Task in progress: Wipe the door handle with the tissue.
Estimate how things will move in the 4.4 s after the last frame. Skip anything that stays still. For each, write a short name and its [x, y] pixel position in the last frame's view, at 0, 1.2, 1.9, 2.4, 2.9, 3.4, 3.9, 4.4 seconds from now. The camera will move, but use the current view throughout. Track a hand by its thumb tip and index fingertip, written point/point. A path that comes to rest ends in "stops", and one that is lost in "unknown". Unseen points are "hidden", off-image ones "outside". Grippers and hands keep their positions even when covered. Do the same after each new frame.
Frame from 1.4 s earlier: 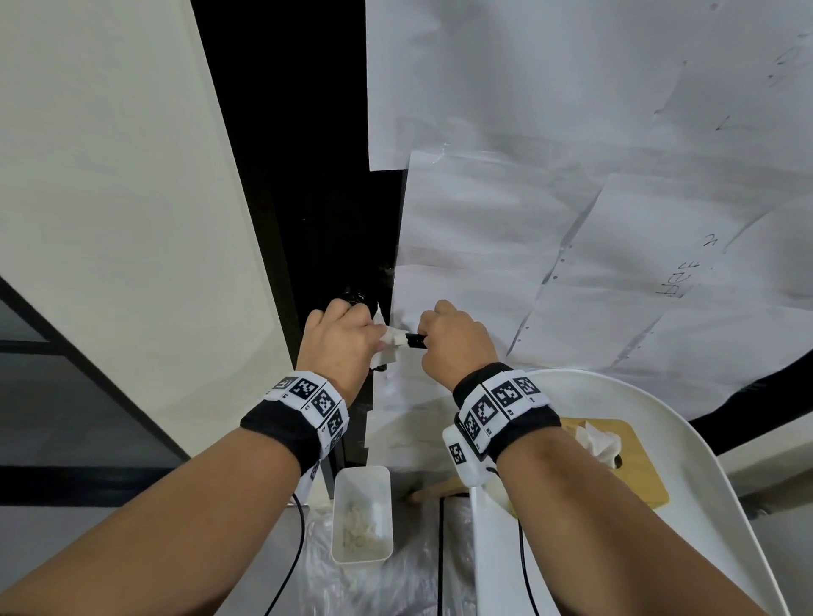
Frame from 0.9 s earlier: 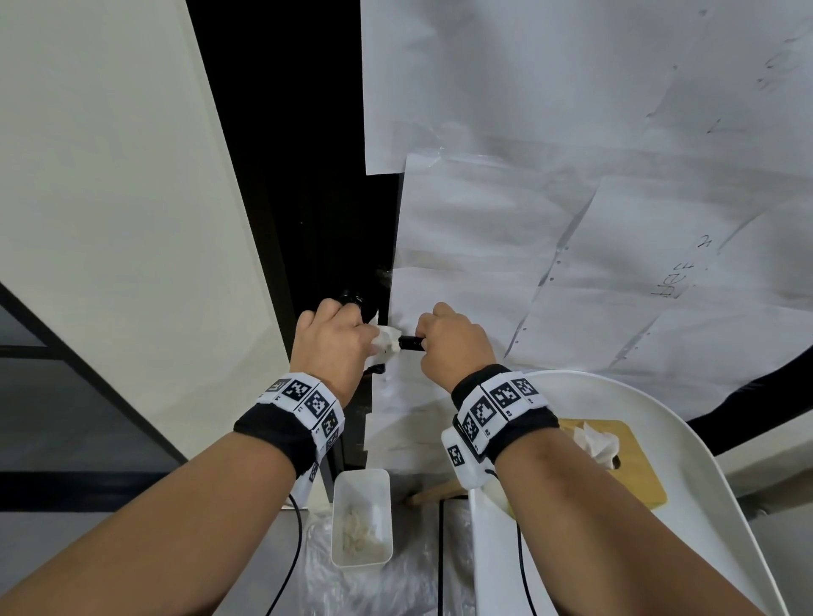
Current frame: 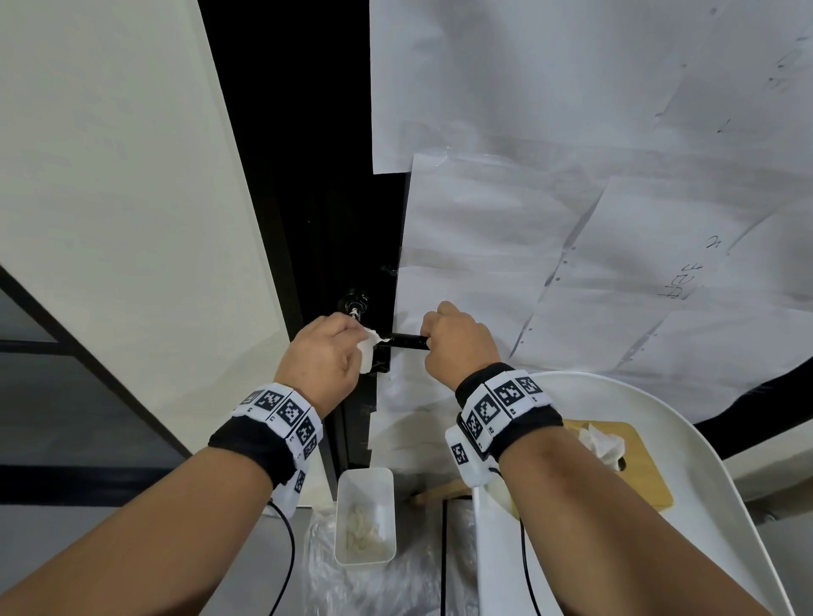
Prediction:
crumpled white tissue: [368, 347] [358, 335] [362, 334] [355, 319] [362, 320] [355, 310] [352, 321] [352, 319]
left hand: [353, 342]/[367, 339] [355, 318]/[353, 322] [355, 314]/[352, 327] [361, 316]/[345, 317] [358, 309]/[347, 331] [354, 314]/[356, 302] [347, 316]/[352, 317] [344, 311]/[344, 305]

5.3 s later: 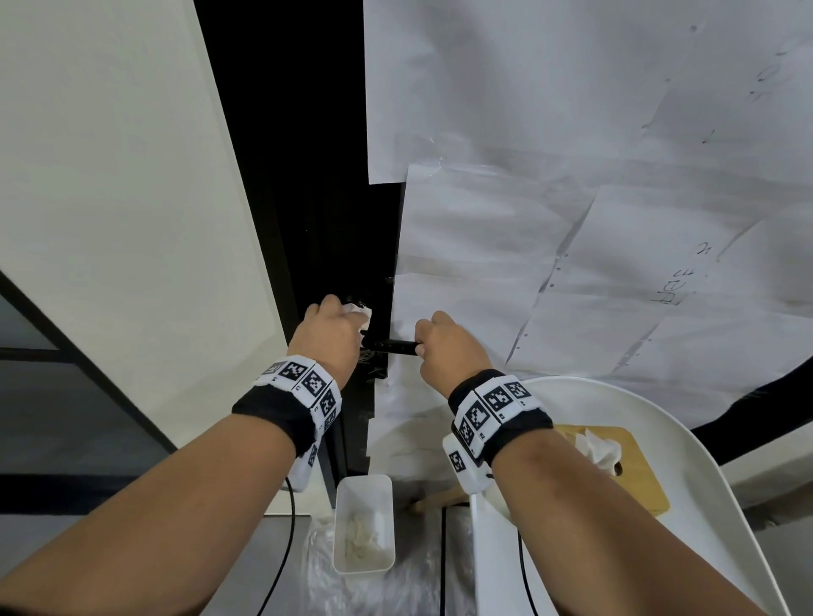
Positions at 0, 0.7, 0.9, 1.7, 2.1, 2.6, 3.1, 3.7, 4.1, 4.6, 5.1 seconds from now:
crumpled white tissue: [360, 315] [344, 330] [354, 333] [348, 350] [354, 347] [356, 342] [385, 347] [362, 340] [382, 343] [405, 348] [413, 348]
left hand: [348, 333]/[362, 318] [336, 322]/[342, 327] [342, 330]/[346, 326] [333, 336]/[337, 337] [353, 351]/[349, 334] [352, 348]/[362, 353] [375, 345]/[383, 319] [343, 333]/[352, 319] [341, 335]/[356, 322] [342, 337]/[360, 330] [346, 337]/[349, 336]
right hand: [427, 345]/[424, 345] [427, 345]/[424, 345] [428, 345]/[425, 345] [429, 346]/[425, 346] [430, 346]/[425, 345] [430, 347]/[425, 345] [427, 340]/[424, 340] [380, 352]/[378, 342] [409, 353]/[393, 347] [432, 349]/[417, 354] [442, 346]/[427, 344]

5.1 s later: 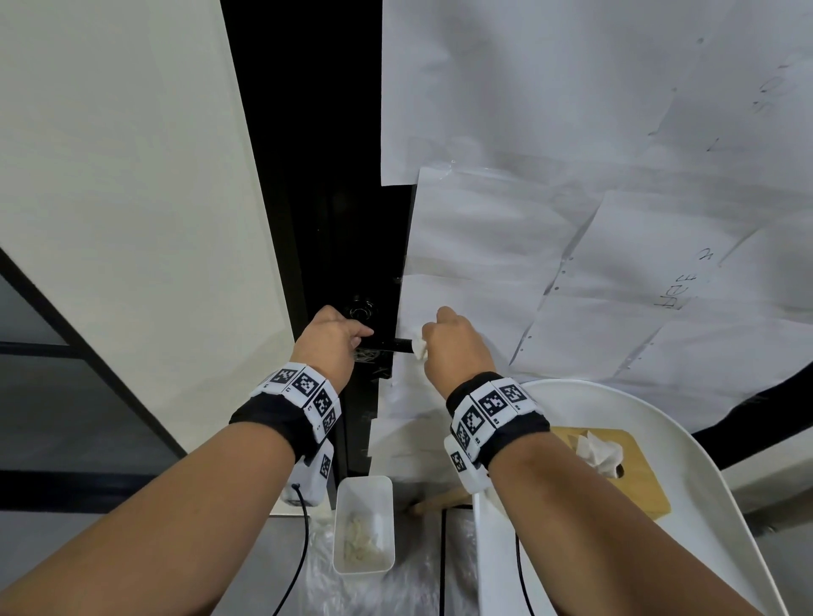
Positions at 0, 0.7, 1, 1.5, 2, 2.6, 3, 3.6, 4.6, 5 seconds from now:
crumpled white tissue: [419, 348] [445, 348] [427, 354] [378, 353] [379, 338] [384, 338] [337, 343] [347, 351] [349, 326] [370, 306]
left hand: [353, 336]/[357, 335] [348, 337]/[370, 327] [351, 341]/[365, 329] [351, 333]/[364, 322] [371, 331]/[372, 312] [373, 352]/[374, 341] [330, 332]/[331, 330] [341, 336]/[343, 336] [342, 322]/[350, 326] [359, 303]/[364, 301]
right hand: [449, 346]/[433, 344] [460, 362]/[449, 359] [436, 372]/[429, 357] [381, 360]/[379, 359] [401, 347]/[388, 345] [418, 343]/[415, 345] [422, 344]/[417, 346] [422, 343]/[417, 345] [431, 349]/[417, 348] [432, 351]/[420, 352]

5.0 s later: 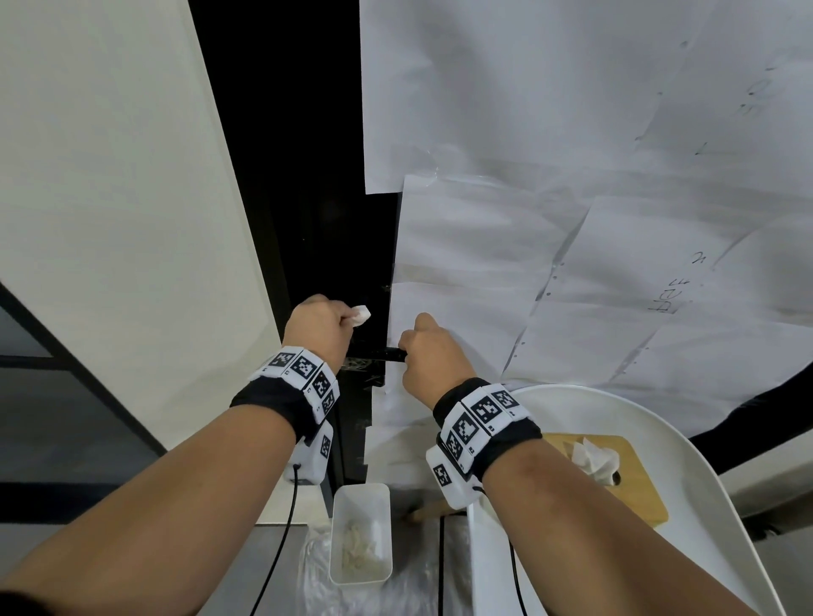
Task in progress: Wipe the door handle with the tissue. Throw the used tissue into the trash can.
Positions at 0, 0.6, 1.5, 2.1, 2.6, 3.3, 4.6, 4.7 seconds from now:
crumpled white tissue: [360, 315] [353, 315] [352, 309] [341, 340] [365, 338] [377, 346] [360, 474] [359, 484]
left hand: [348, 312]/[353, 310] [342, 316]/[341, 315] [353, 306]/[339, 323] [334, 344]/[338, 340] [353, 336]/[361, 335] [372, 346]/[371, 345] [346, 477]/[347, 472] [346, 488]/[347, 483]
right hand: [422, 360]/[411, 361] [420, 358]/[409, 359] [420, 358]/[409, 358] [420, 359]/[408, 357] [417, 355]/[407, 354] [398, 354]/[397, 354] [374, 474]/[373, 469] [377, 486]/[370, 480]

